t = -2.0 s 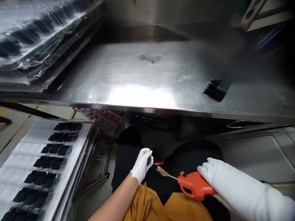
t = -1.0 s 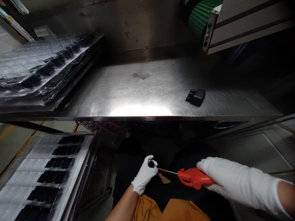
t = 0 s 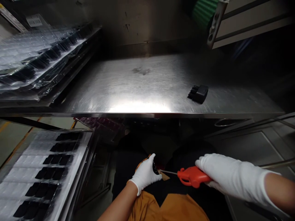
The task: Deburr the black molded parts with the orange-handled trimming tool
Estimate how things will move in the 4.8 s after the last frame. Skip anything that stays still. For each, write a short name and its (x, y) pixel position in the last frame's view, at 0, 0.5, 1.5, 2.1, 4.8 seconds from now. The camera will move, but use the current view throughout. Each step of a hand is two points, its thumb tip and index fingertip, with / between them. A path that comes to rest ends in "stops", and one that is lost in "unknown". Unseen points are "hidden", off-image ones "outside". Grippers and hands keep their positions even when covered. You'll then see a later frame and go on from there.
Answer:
orange-handled tool with metal tip: (192, 176) (192, 177) (179, 172) (188, 169) hidden
black molded part: (155, 168) (152, 164) (142, 158) (152, 161) outside
left hand: (161, 177)/(155, 154) (161, 171)/(155, 159) (143, 152)/(142, 151) (153, 163)/(152, 147) (0, 44)/outside
right hand: (207, 180)/(203, 175) (208, 182)/(204, 175) (190, 175)/(186, 171) (207, 177)/(200, 169) unknown

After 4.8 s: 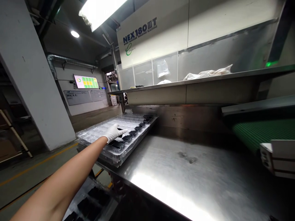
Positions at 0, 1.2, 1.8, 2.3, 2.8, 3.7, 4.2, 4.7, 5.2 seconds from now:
left hand: (128, 130)/(121, 126) (260, 193)/(233, 174) outside outside outside outside outside outside outside

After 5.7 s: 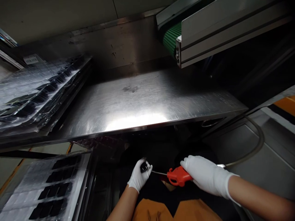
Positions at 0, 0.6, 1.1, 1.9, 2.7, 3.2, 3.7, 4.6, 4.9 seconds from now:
orange-handled tool with metal tip: (179, 176) (179, 177) (180, 177) (182, 171) (175, 177) (176, 171) (181, 178) (212, 142) (253, 128)
black molded part: (144, 166) (146, 167) (148, 167) (151, 163) (146, 164) (145, 166) (145, 167) hidden hidden
left hand: (144, 159)/(144, 159) (146, 157)/(146, 159) (150, 160)/(148, 158) (155, 165)/(151, 156) (145, 159)/(144, 158) stops
right hand: (195, 177)/(187, 174) (196, 177)/(187, 174) (195, 175)/(187, 171) (197, 172)/(190, 168) (189, 174)/(182, 171) (193, 173)/(185, 168) (196, 178)/(190, 174) (213, 142)/(212, 128) (234, 126)/(234, 121)

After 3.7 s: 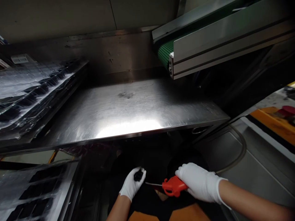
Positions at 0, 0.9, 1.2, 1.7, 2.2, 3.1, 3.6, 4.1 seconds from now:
orange-handled tool with metal tip: (174, 186) (210, 148) (248, 134) (203, 134) (196, 136) stops
black molded part: (138, 176) hidden hidden hidden (147, 173) (152, 199) (149, 198) (152, 200)
right hand: (189, 185)/(183, 182) (203, 149)/(201, 136) (220, 134)/(220, 129) (195, 134)/(197, 134) (186, 170)/(187, 165) (153, 197)/(145, 199) (148, 192)/(148, 190) (163, 178)/(156, 177)

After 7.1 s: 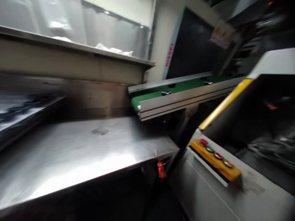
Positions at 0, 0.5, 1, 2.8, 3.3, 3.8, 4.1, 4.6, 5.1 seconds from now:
black molded part: hidden outside outside hidden hidden (271, 115) (150, 129) (88, 154) (92, 144)
black molded part: hidden outside outside outside outside outside (200, 128) (117, 147) (120, 139)

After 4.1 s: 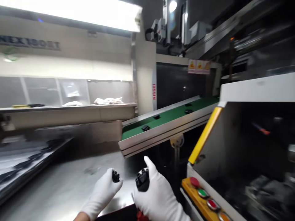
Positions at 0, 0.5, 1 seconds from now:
black molded part: (115, 176) (66, 202) (66, 194)
black molded part: (142, 179) (95, 193) (89, 187)
left hand: (121, 179)/(117, 177) (79, 199)/(72, 189) (98, 153)/(102, 147)
right hand: (141, 189)/(147, 158) (93, 202)/(110, 175) (128, 136)/(128, 134)

